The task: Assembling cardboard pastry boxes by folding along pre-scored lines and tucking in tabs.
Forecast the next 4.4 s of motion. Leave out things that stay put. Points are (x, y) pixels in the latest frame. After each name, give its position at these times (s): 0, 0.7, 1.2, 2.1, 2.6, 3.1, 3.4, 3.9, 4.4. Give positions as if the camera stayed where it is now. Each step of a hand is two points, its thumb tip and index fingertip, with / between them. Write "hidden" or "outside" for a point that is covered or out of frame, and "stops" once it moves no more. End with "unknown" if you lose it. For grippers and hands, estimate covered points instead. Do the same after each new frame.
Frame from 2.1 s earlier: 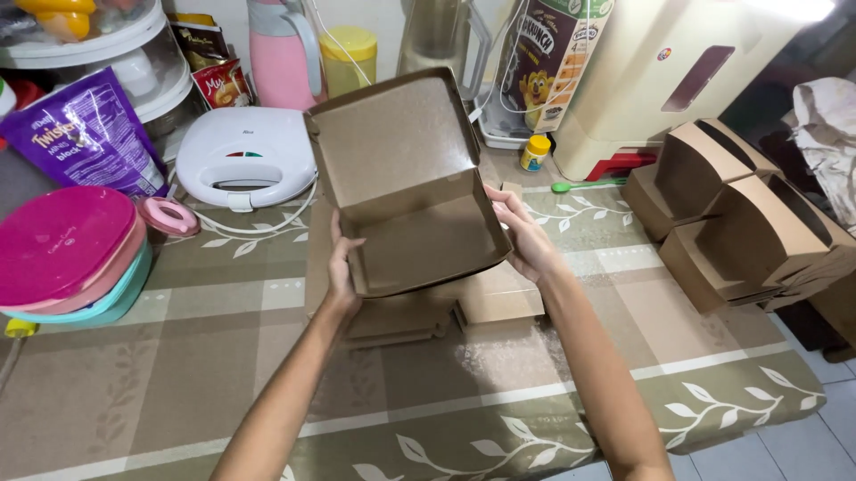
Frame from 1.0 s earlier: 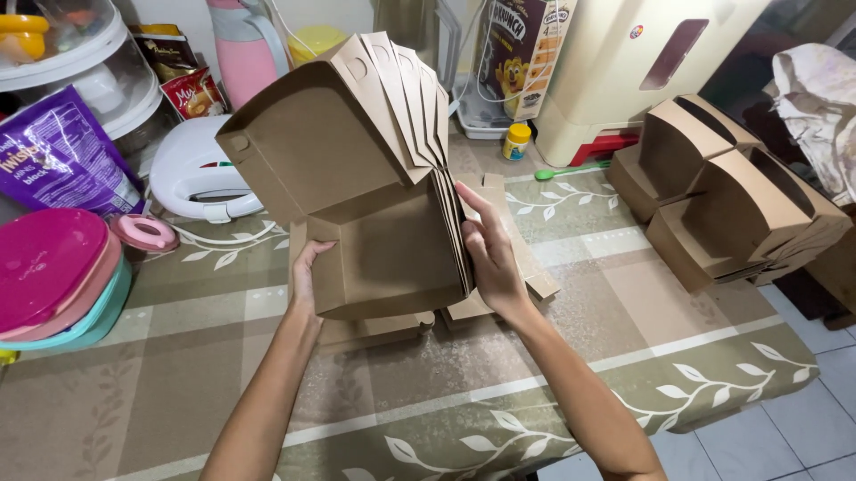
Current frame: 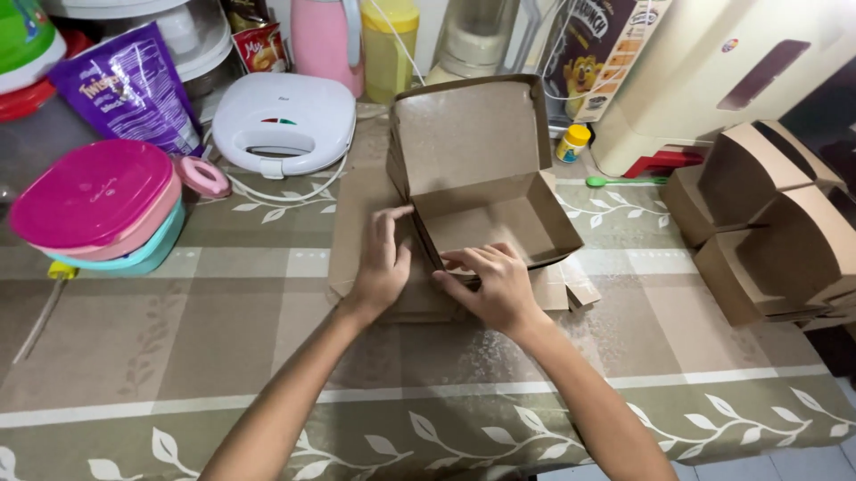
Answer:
stack of nested open cardboard pastry boxes: (481, 180) (480, 183) (478, 183) (474, 182) (438, 165) (447, 156) (449, 158) (444, 167) (446, 177)
left hand: (401, 244)/(410, 206) (444, 291)/(437, 260) (444, 274)/(432, 265) (449, 239)/(412, 224) (384, 220)/(374, 212) (491, 218)/(473, 199) (493, 231)/(479, 204) (518, 262)/(499, 248) (481, 257)/(465, 241)
right hand: (436, 275)/(442, 257) (457, 265)/(452, 260) (446, 284)/(450, 282) (575, 183)/(570, 176) (533, 220)/(526, 192) (477, 269)/(498, 208) (481, 270)/(505, 211) (537, 213)/(526, 192) (493, 239)/(497, 200)

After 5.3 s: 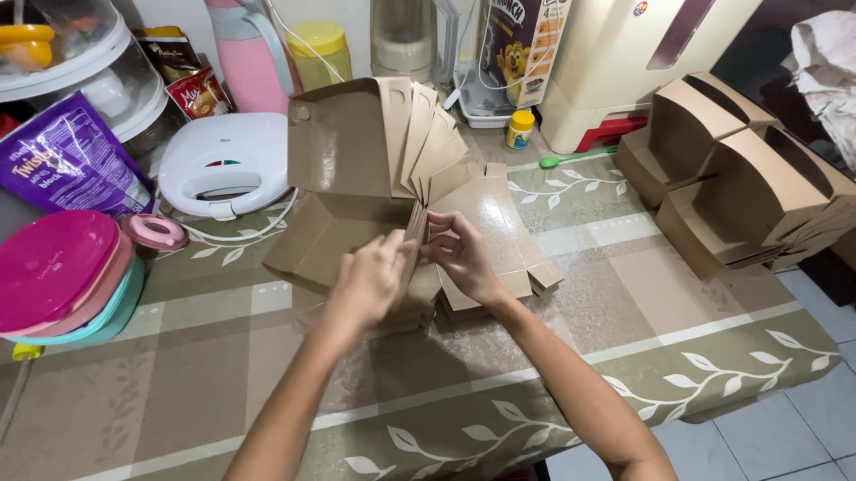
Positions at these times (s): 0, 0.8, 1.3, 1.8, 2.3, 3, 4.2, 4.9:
stack of nested open cardboard pastry boxes: (368, 194) (366, 201) (414, 192) (415, 191) (407, 217) (443, 209) (593, 173) (610, 177)
left hand: (409, 251)/(410, 238) (442, 296)/(430, 280) (341, 229)/(300, 198) (366, 262)/(343, 218) (330, 231)/(339, 237) (396, 241)/(364, 234) (550, 192)/(520, 187) (329, 233)/(298, 225)
right hand: (423, 249)/(427, 214) (438, 233)/(439, 209) (476, 205)/(475, 188) (482, 202)/(477, 189) (471, 202)/(467, 196) (510, 188)/(505, 176) (627, 207)/(634, 194) (431, 279)/(433, 253)

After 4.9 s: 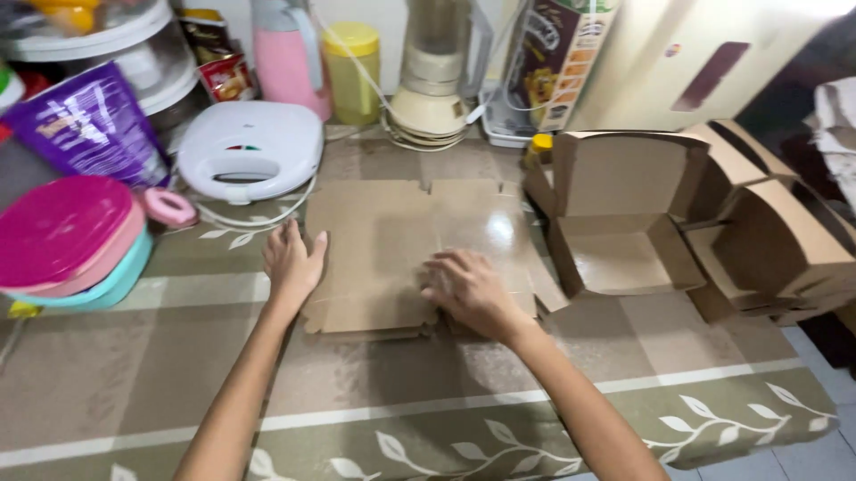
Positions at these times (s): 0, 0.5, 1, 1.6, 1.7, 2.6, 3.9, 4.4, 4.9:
die-cut brown cardboard box blank: (421, 254) (388, 259) (389, 247) (349, 200) (325, 191) (412, 229) (388, 214) stops
left hand: (323, 234)/(292, 221) (291, 239)/(292, 242) (277, 226)/(287, 221) (284, 234)/(264, 214) (283, 241)/(247, 221) (398, 300)/(391, 306) (402, 286)/(395, 290) (377, 288)/(374, 291) (328, 295)/(334, 296)
right hand: (422, 294)/(426, 267) (349, 337)/(349, 285) (354, 331)/(355, 280) (374, 291)/(356, 267) (393, 272)/(373, 264) (525, 256)/(501, 260) (410, 282)/(425, 233) (441, 281)/(455, 229) (463, 284)/(472, 250)

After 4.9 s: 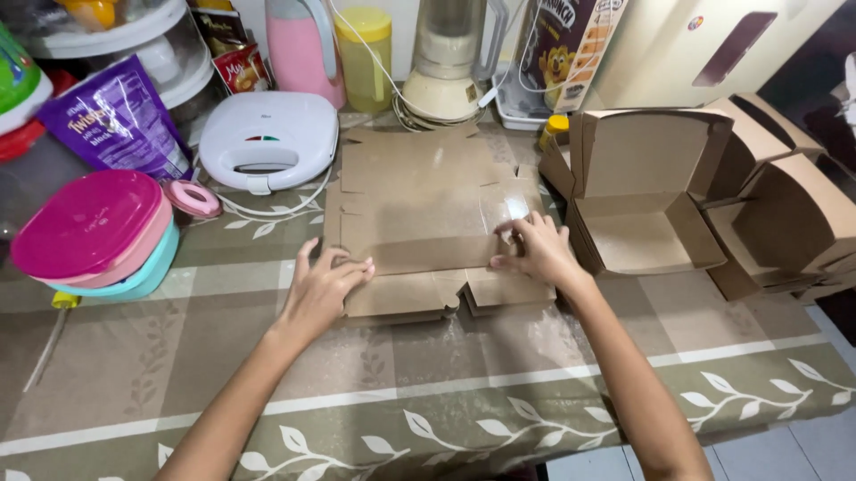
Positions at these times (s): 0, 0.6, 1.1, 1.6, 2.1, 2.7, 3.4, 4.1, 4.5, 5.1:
die-cut brown cardboard box blank: (421, 203) (439, 242) (442, 221) (432, 216) (435, 217) (437, 218) (453, 218) (430, 206) (405, 193) (445, 217)
left hand: (361, 280)/(366, 281) (373, 320)/(391, 293) (366, 239)/(350, 215) (384, 223)/(370, 187) (440, 266)/(435, 263) (380, 263)/(392, 268) (411, 280)/(408, 245) (400, 244)/(398, 254) (350, 231)/(351, 231) (348, 225)/(328, 207)
right hand: (493, 268)/(500, 234) (538, 317)/(547, 310) (531, 226)/(538, 201) (497, 224)/(519, 176) (452, 261)/(471, 193) (496, 261)/(519, 204) (519, 249)/(531, 237) (444, 306)/(428, 299) (556, 242)/(531, 208) (514, 248)/(508, 239)

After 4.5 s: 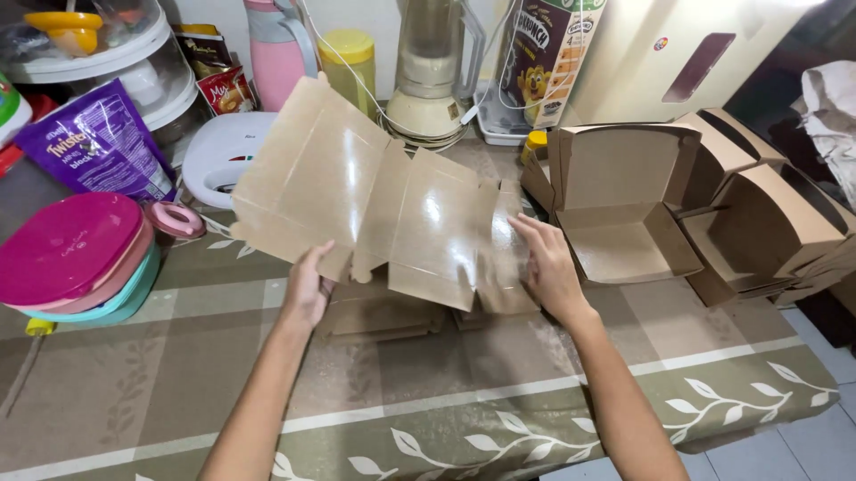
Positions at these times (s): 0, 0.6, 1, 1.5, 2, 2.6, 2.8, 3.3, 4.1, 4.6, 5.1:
die-cut brown cardboard box blank: (388, 207) (428, 230) (436, 215) (426, 217) (426, 213) (428, 215) (426, 214) (427, 215) (427, 260) (424, 228) (417, 225)
left hand: (335, 246)/(336, 246) (332, 239)/(313, 222) (416, 324)/(409, 271) (409, 282)/(409, 280) (419, 298)/(424, 294) (401, 299)/(394, 303) (400, 299)/(393, 302) (378, 306)/(375, 266) (366, 308)/(375, 286) (357, 269)/(353, 273) (353, 260)/(336, 274)
right hand: (537, 252)/(511, 219) (495, 258)/(489, 250) (452, 286)/(443, 283) (442, 281)/(447, 280) (433, 295)/(447, 248) (463, 290)/(476, 242) (481, 287)/(494, 243) (498, 296)/(508, 272) (515, 317)/(503, 273) (494, 238)/(503, 221) (475, 209)/(499, 173)

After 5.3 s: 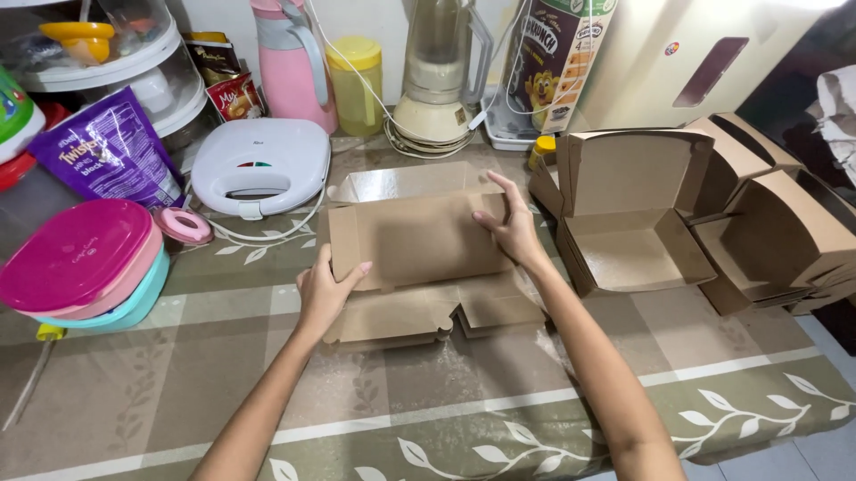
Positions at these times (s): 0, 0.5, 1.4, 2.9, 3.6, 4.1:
die-cut brown cardboard box blank: (417, 231) (412, 236) (420, 237) (433, 230) (406, 198) (408, 197)
left hand: (365, 266)/(341, 261) (404, 284)/(419, 279) (372, 287)/(375, 292) (379, 239)/(344, 197) (352, 224)/(312, 202) (360, 224)/(331, 197)
right hand: (472, 210)/(489, 165) (422, 272)/(435, 210) (480, 270)/(507, 214) (530, 217)/(543, 189) (472, 193)/(480, 173) (491, 191)/(495, 190)

